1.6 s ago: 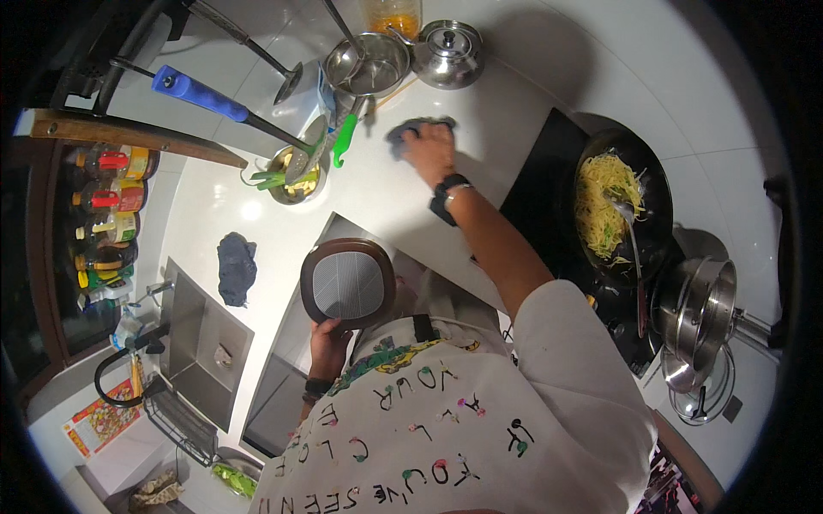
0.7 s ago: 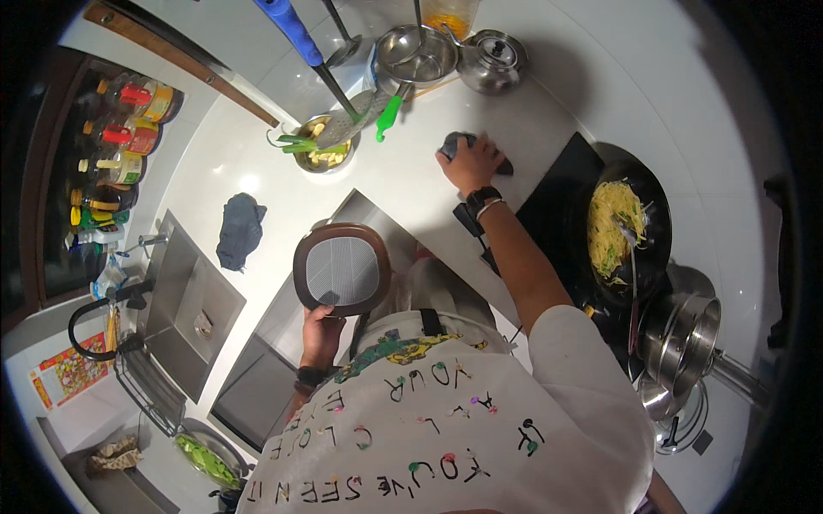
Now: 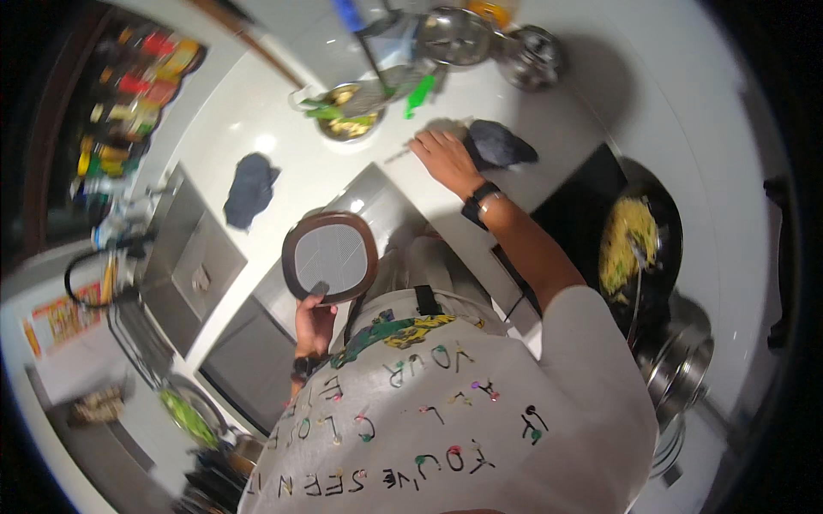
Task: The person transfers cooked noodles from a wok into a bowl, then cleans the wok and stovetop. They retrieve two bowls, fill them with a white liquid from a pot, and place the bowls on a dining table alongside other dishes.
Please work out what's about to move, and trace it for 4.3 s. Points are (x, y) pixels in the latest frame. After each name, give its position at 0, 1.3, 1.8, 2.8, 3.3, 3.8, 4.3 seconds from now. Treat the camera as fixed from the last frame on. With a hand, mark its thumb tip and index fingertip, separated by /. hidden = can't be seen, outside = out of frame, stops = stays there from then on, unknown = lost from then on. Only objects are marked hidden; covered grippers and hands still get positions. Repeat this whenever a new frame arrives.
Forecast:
dark grey cloth: (499, 144) (509, 140) (581, 99) (536, 179) (583, 120) (504, 135) (591, 114)
brown-rimmed square dish: (329, 257) (292, 284) (330, 278) (321, 263) (320, 269) (326, 257) (325, 269)
wooden chopstick: (414, 146) (218, 257) stops
left hand: (319, 297)/(313, 286) (282, 320)/(279, 317) (315, 317)/(311, 315) (301, 303)/(300, 294) (304, 308)/(299, 312) (310, 297)/(302, 300) (308, 311)/(303, 309)
right hand: (422, 155)/(418, 150) (491, 152)/(497, 127) (569, 94)/(568, 76) (532, 183)/(547, 184) (574, 116)/(590, 120) (498, 151)/(500, 133) (576, 123)/(584, 113)

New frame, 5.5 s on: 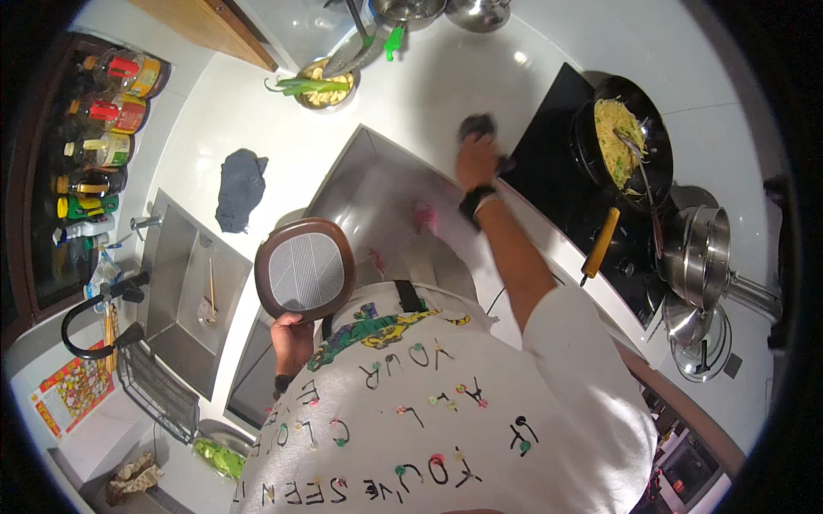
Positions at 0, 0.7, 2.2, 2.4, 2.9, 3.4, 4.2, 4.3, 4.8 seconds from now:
dark grey cloth: (481, 135) (548, 97) (382, 165) (419, 158) (538, 69) (540, 80) stops
brown-rimmed square dish: (305, 270) (328, 248) (302, 248) (313, 222) (417, 127) (429, 123) (463, 123) stops
metal spatula with brown handle: (647, 186) (647, 186) (647, 186) (647, 186) (647, 186) (639, 179) (637, 162) (639, 163) (656, 180)
left hand: (297, 315)/(292, 316) (312, 301)/(310, 300) (291, 301)/(286, 302) (296, 270)/(291, 270) (393, 169)/(388, 158) (403, 154)/(398, 145) (585, 207)/(574, 217) (595, 211)/(586, 221) (581, 255)/(574, 252)
right hand: (466, 148)/(479, 141) (521, 85)/(554, 107) (386, 174)/(372, 166) (428, 142)/(419, 133) (523, 68)/(528, 64) (640, 175)/(650, 166) (666, 189)/(668, 187) (668, 193)/(671, 190) (695, 207)/(694, 218)

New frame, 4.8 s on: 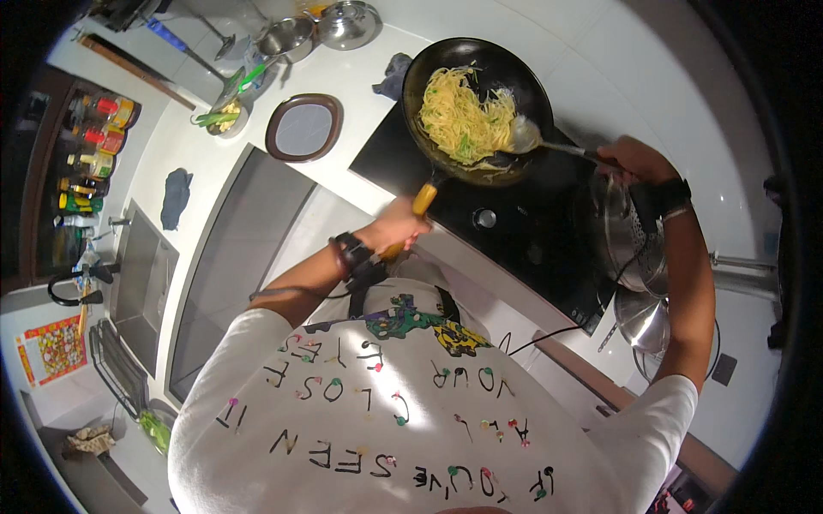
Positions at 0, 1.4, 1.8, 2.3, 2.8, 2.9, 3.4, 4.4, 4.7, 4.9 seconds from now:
brown-rimmed square dish: (304, 127) (304, 127) (304, 127) (318, 123) (293, 112) stops
black wok with wooden handle: (477, 111) (220, 172) (212, 188) (201, 201) (236, 154) (247, 139) (271, 99) (286, 95) stops
metal spatula with brown handle: (568, 149) (302, 175) (293, 182) (290, 214) (332, 184) (337, 169) (356, 109) (360, 92) (355, 97) (367, 108)
yellow cooked noodles: (464, 117) (217, 181) (212, 193) (203, 207) (236, 159) (247, 145) (276, 105) (303, 104) (306, 108) (309, 111)
left hand: (432, 230)/(419, 227) (272, 281)/(265, 282) (281, 288)/(272, 287) (283, 308)/(272, 309) (292, 277)/(282, 278) (296, 261)/(286, 261) (298, 212)/(290, 214) (291, 201)/(284, 198) stops
right hand: (596, 150)/(604, 169) (304, 183)/(311, 196) (294, 165)/(298, 175) (359, 131)/(370, 125) (358, 138)/(347, 175) (356, 142)/(341, 176) (371, 116)/(366, 125) (380, 112)/(371, 92) (376, 117)/(366, 98) (392, 132)/(379, 112)

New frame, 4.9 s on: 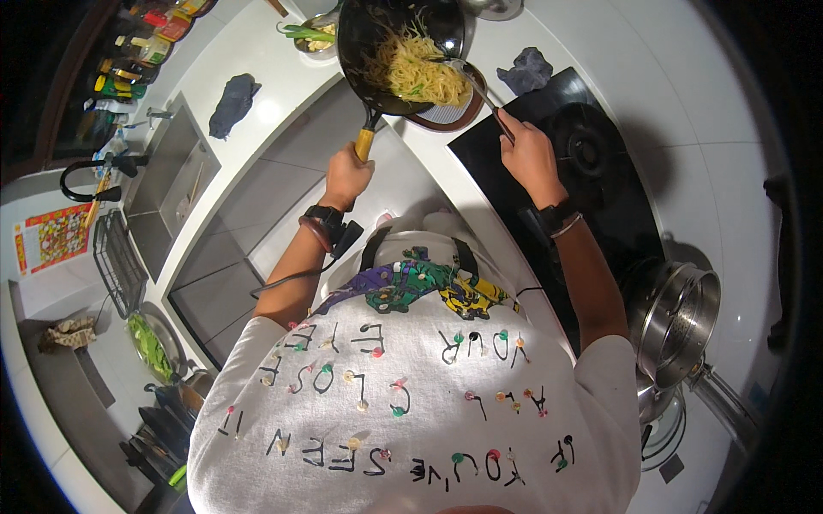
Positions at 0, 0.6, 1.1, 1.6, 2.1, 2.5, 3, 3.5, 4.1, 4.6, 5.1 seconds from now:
black wok with wooden handle: (401, 45) (406, 43) (405, 41) (402, 41) (412, 37) (413, 34) (401, 26) (413, 6) (398, 1) stops
metal spatula with brown handle: (484, 95) (478, 93) (496, 110) (483, 109) (498, 115) (482, 116) (492, 134) (492, 63) (434, 81) (502, 52) (471, 99)
yellow cooked noodles: (420, 71) (432, 81) (435, 89) (436, 92) (442, 94) stops
left hand: (367, 160)/(358, 155) (370, 157)/(358, 148) (366, 155)/(354, 147) (368, 154)/(355, 146) (375, 146)/(364, 138) (371, 144)/(360, 138) (364, 131)/(351, 127) (368, 136)/(356, 127) (361, 133)/(351, 130) (357, 127)/(347, 123) (357, 132)/(347, 123)
right hand: (507, 138)/(503, 112) (497, 130)/(493, 103) (516, 150)/(517, 124) (505, 151)/(502, 124) (515, 162)/(516, 134) (502, 162)/(500, 133) (516, 184)/(514, 158) (497, 102)/(500, 91) (464, 130)/(460, 98) (538, 104)/(534, 78) (494, 141)/(494, 116)

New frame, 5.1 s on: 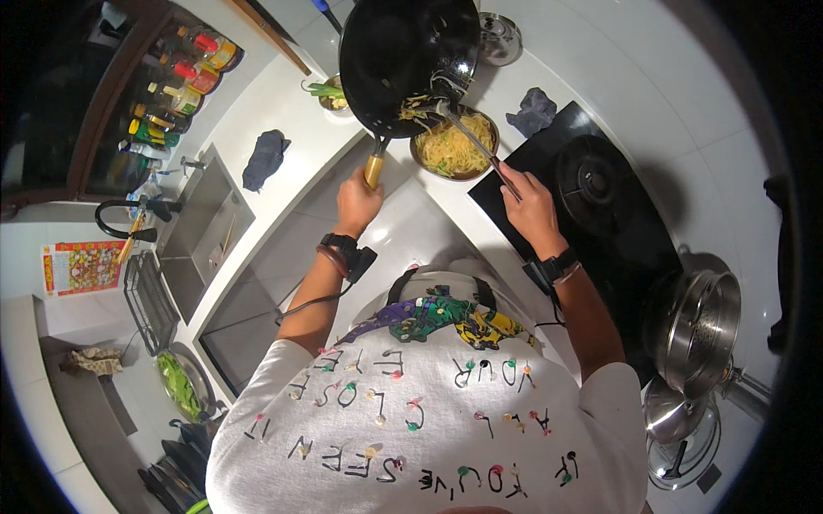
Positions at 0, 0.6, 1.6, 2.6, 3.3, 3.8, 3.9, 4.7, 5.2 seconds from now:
metal spatula with brown handle: (478, 145) (497, 153) (502, 180) (507, 156) (506, 166) (512, 155) (493, 131) (505, 160) (516, 160)
right hand: (503, 182)/(500, 159) (531, 193)/(522, 172) (524, 230)/(523, 207) (538, 196)/(532, 170) (530, 212)/(528, 185) (535, 204)/(536, 177) (518, 185)/(522, 157) (536, 207)/(533, 181) (546, 205)/(540, 183)

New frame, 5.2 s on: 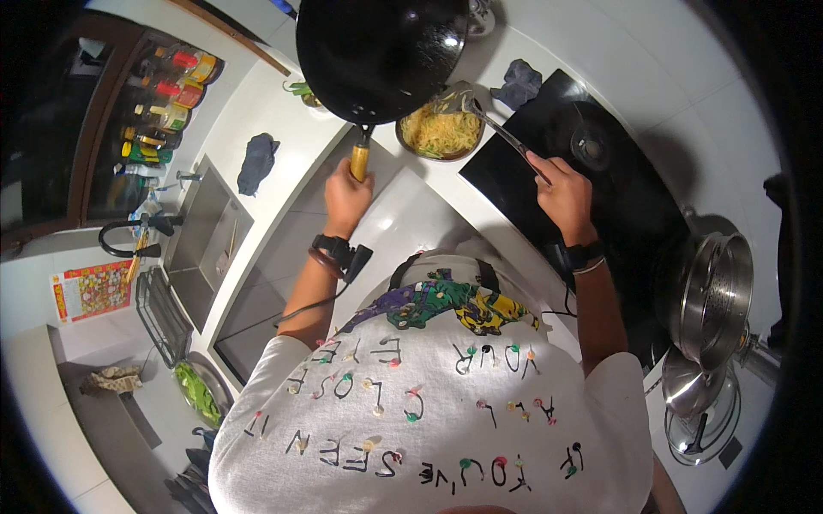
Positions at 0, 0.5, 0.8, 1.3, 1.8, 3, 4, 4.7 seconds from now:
black wok with wooden handle: (382, 49) (402, 61) (386, 64) (386, 68) (383, 63) (238, 229) (198, 253) (205, 255)
metal spatula with brown handle: (503, 134) (499, 138) (511, 137) (512, 132) (499, 138) (330, 149) (226, 231) (203, 235)
left hand: (370, 174)/(358, 168) (381, 189)/(370, 180) (377, 191)/(365, 186) (373, 196)/(362, 189) (372, 191)/(360, 186) (319, 301)/(315, 306) (231, 264)/(230, 270) (233, 309)/(225, 305)
right hand: (540, 177)/(530, 155) (538, 182)/(531, 156) (549, 187)/(544, 163) (547, 183)/(543, 161) (535, 188)/(531, 165) (415, 183)/(407, 169) (225, 222)/(232, 227) (190, 209)/(191, 195)

